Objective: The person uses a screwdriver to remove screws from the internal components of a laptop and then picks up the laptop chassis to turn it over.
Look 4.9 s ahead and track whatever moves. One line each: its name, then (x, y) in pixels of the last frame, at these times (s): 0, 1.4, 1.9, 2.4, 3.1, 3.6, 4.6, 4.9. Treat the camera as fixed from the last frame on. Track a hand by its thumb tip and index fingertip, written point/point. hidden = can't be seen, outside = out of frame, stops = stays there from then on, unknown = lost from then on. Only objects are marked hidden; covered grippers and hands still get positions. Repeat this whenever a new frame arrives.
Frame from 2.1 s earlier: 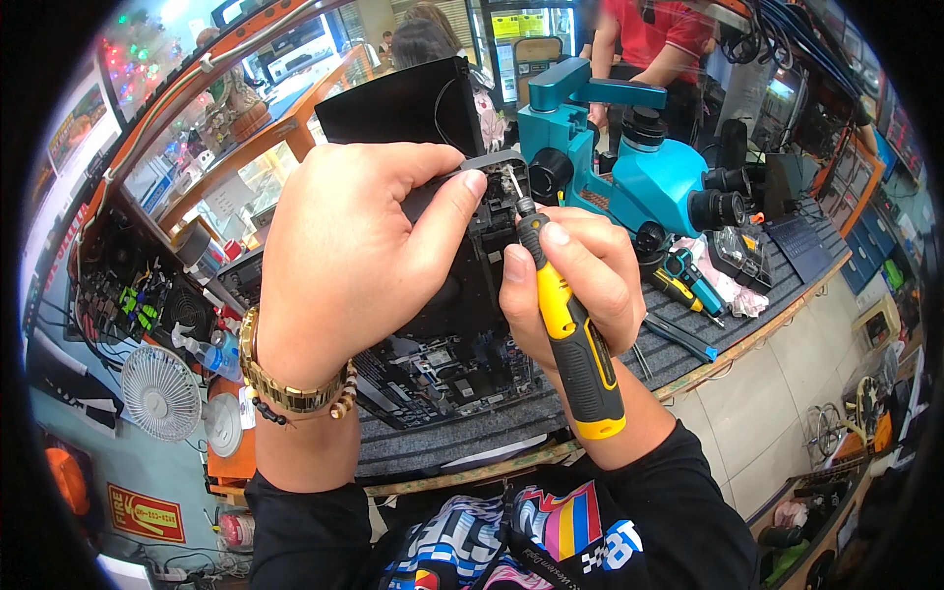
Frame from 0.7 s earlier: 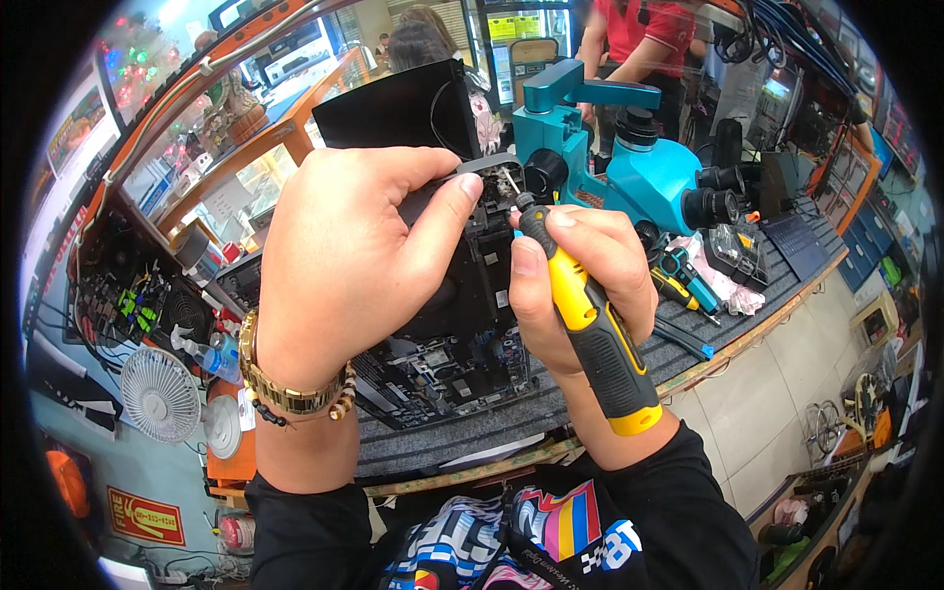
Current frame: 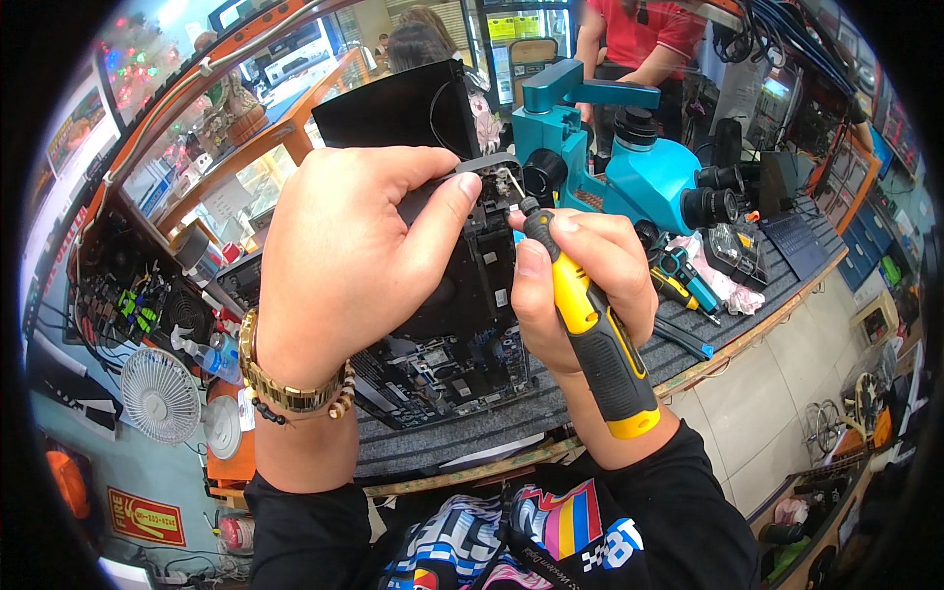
yellow and black electric screwdriver: (587, 316) (587, 319) (589, 317) (587, 317) (588, 317) (588, 318) (651, 381) (679, 379)
open black laptop chassis: (448, 311) (448, 312) (449, 311) (445, 313) (447, 313) (447, 314) (424, 303) (391, 299)
left hand: (460, 184)/(442, 174) (461, 183)/(441, 174) (461, 185)/(444, 175) (460, 184)/(440, 175) (462, 182)/(444, 173) (462, 182)/(444, 172) (466, 201)/(431, 196) (385, 181)/(348, 195)
right hand: (503, 248)/(551, 225) (526, 247)/(557, 230) (509, 252)/(555, 230) (529, 247)/(561, 228) (510, 249)/(556, 228) (508, 250)/(556, 229) (587, 347)/(632, 318) (621, 354)/(660, 317)

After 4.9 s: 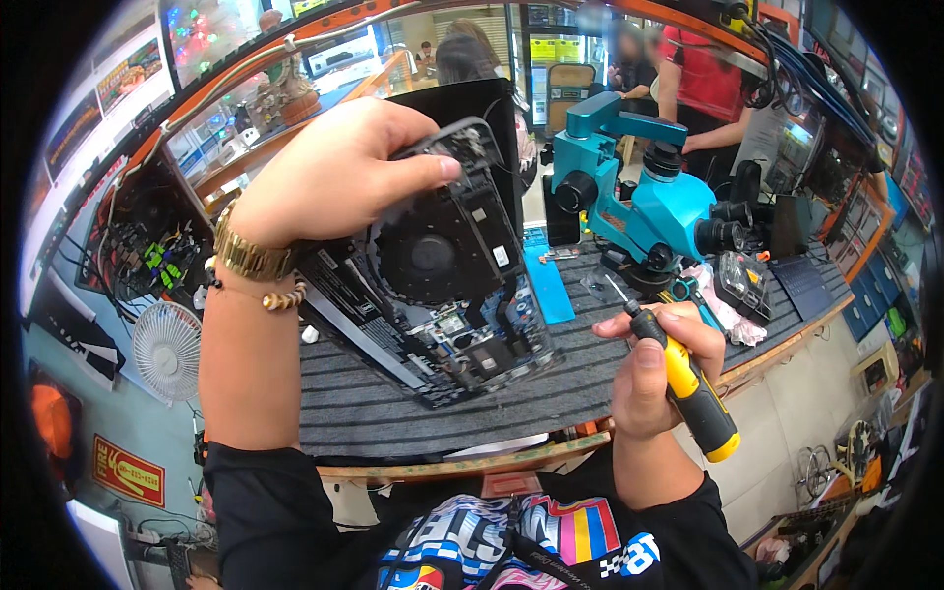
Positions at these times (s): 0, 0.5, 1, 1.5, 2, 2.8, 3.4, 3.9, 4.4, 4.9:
yellow and black electric screwdriver: (681, 372) (606, 365) (404, 383) (309, 452) (310, 457) (308, 461) (311, 466) (314, 465) stops
open black laptop chassis: (440, 277) (384, 298) (331, 363) (316, 386) (316, 392) (317, 394) (317, 396) (317, 396) (320, 396) (327, 395)
left hand: (451, 175)/(414, 182) (345, 215)/(350, 195) (277, 336)/(260, 282) (273, 384)/(251, 329) (271, 389)/(254, 334) (270, 393)/(251, 337) (271, 392)/(248, 337) (271, 397)/(246, 341) (275, 396)/(253, 340) (280, 394)/(255, 340)
right hand: (633, 346)/(668, 317) (532, 331)/(581, 285) (342, 377)/(355, 301) (279, 432)/(248, 400) (271, 430)/(239, 403) (269, 442)/(240, 404) (267, 446)/(239, 406) (268, 446)/(235, 408) (278, 446)/(245, 409) (280, 441)/(243, 399)

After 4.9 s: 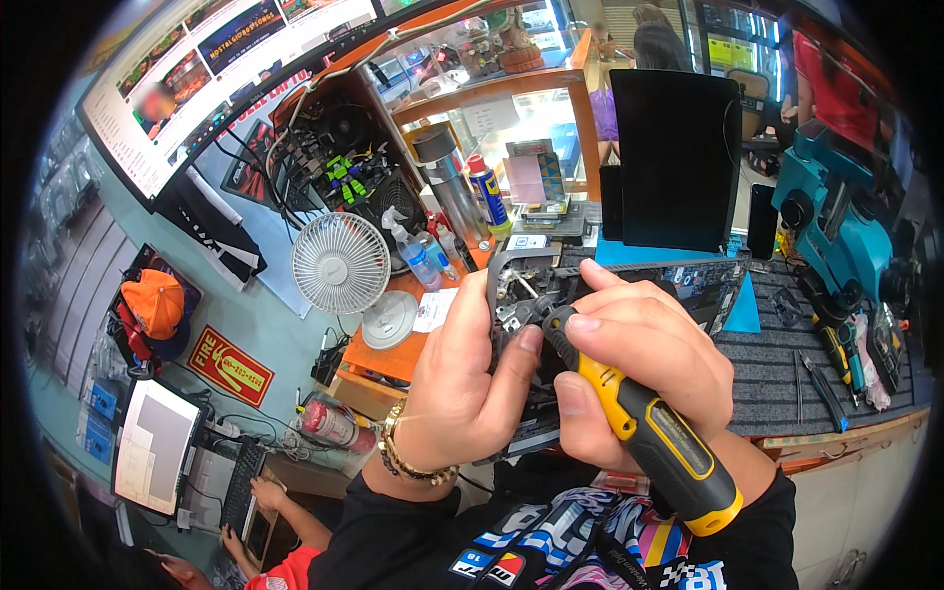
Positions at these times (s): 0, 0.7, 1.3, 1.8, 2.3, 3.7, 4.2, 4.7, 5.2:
yellow and black electric screwdriver: (633, 410) (650, 411) (732, 233) (734, 153) (697, 104) (651, 89) (662, 80) (653, 82) (663, 76)
open black laptop chassis: (593, 342) (593, 344) (615, 340) (623, 337) (623, 339) (630, 343) stops
left hand: (534, 330)/(520, 266) (535, 330)/(524, 270) (557, 312)/(550, 238) (563, 307)/(553, 232) (564, 310)/(553, 238) (553, 320)/(545, 253) (555, 321)/(552, 242) stops
right hand: (563, 380)/(570, 322) (580, 383)/(585, 324) (625, 242)/(618, 222) (602, 197)/(608, 190) (576, 159)/(587, 159) (566, 168)/(575, 172) (604, 102)/(660, 133) (574, 82)/(626, 144) (611, 36)/(614, 110)

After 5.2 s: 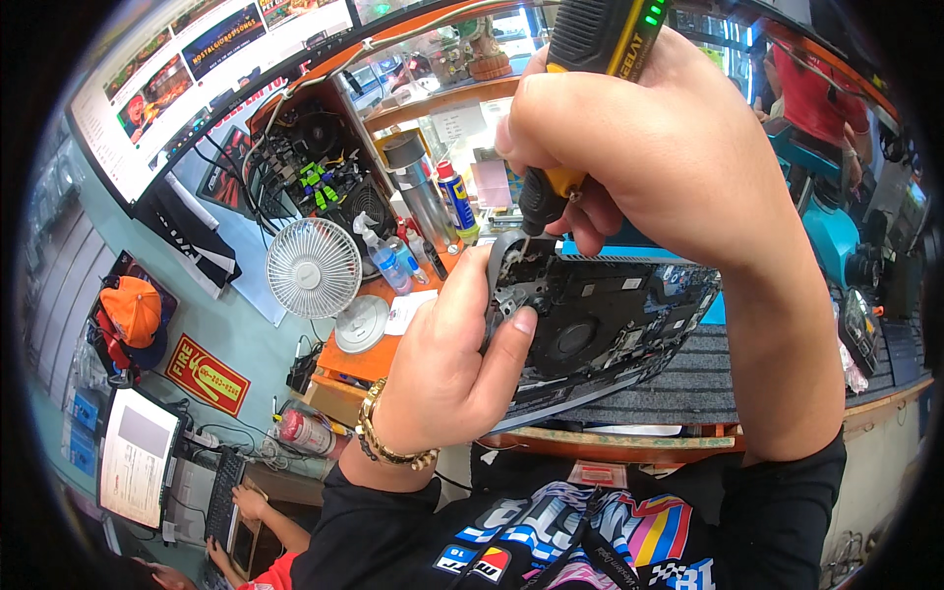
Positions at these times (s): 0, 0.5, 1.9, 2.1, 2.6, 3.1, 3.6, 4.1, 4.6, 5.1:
yellow and black electric screwdriver: (583, 86) (581, 87) (583, 81) (582, 83) (585, 81) (590, 84) (600, 80) (658, 91) (702, 312) (713, 294)
left hand: (519, 317)/(514, 241) (522, 314)/(523, 242) (522, 318)/(526, 248) (525, 321)/(526, 251) (525, 321)/(522, 247) (523, 322)/(523, 250) (522, 320)/(520, 242) (518, 314)/(521, 240) (527, 299)/(532, 234) (536, 296)/(531, 214)
right hand: (540, 57)/(544, 115) (511, 84)/(534, 145) (507, 71)/(534, 141) (510, 76)/(526, 144) (514, 58)/(526, 128) (512, 78)/(534, 141) (524, 56)/(562, 134) (558, 121)/(558, 152) (626, 283)/(619, 236) (613, 264)/(613, 232)

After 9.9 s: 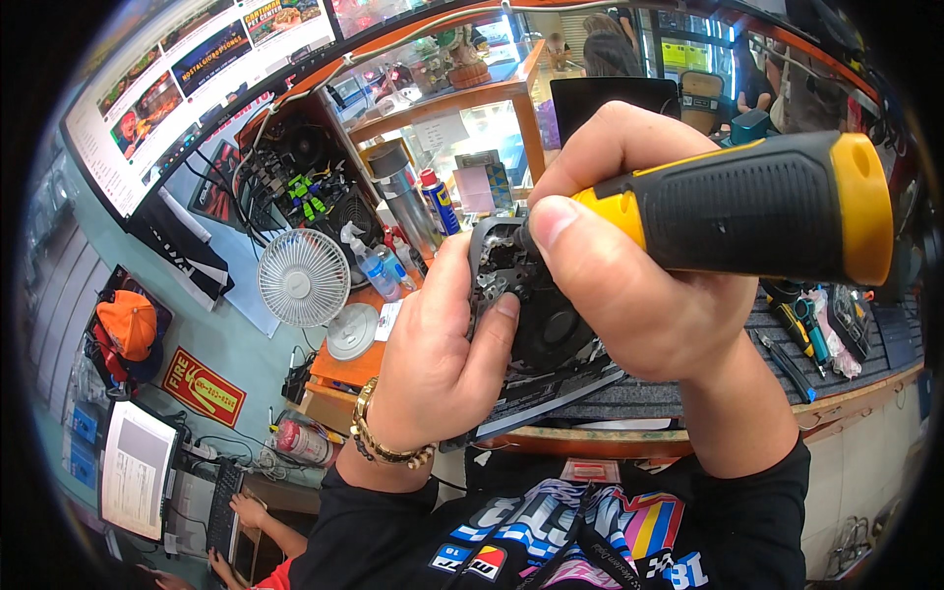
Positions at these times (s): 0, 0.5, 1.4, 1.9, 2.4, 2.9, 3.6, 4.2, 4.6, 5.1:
yellow and black electric screwdriver: hidden hidden (681, 265) (642, 328) (638, 300) (621, 294) (612, 297) stops
open black laptop chassis: (563, 327) (563, 328) (558, 330) (557, 323) (554, 304) (545, 301) stops
left hand: (509, 299)/(501, 232) (508, 303)/(498, 235) (508, 303)/(500, 232) (505, 294)/(494, 227) (494, 280)/(496, 218) stops

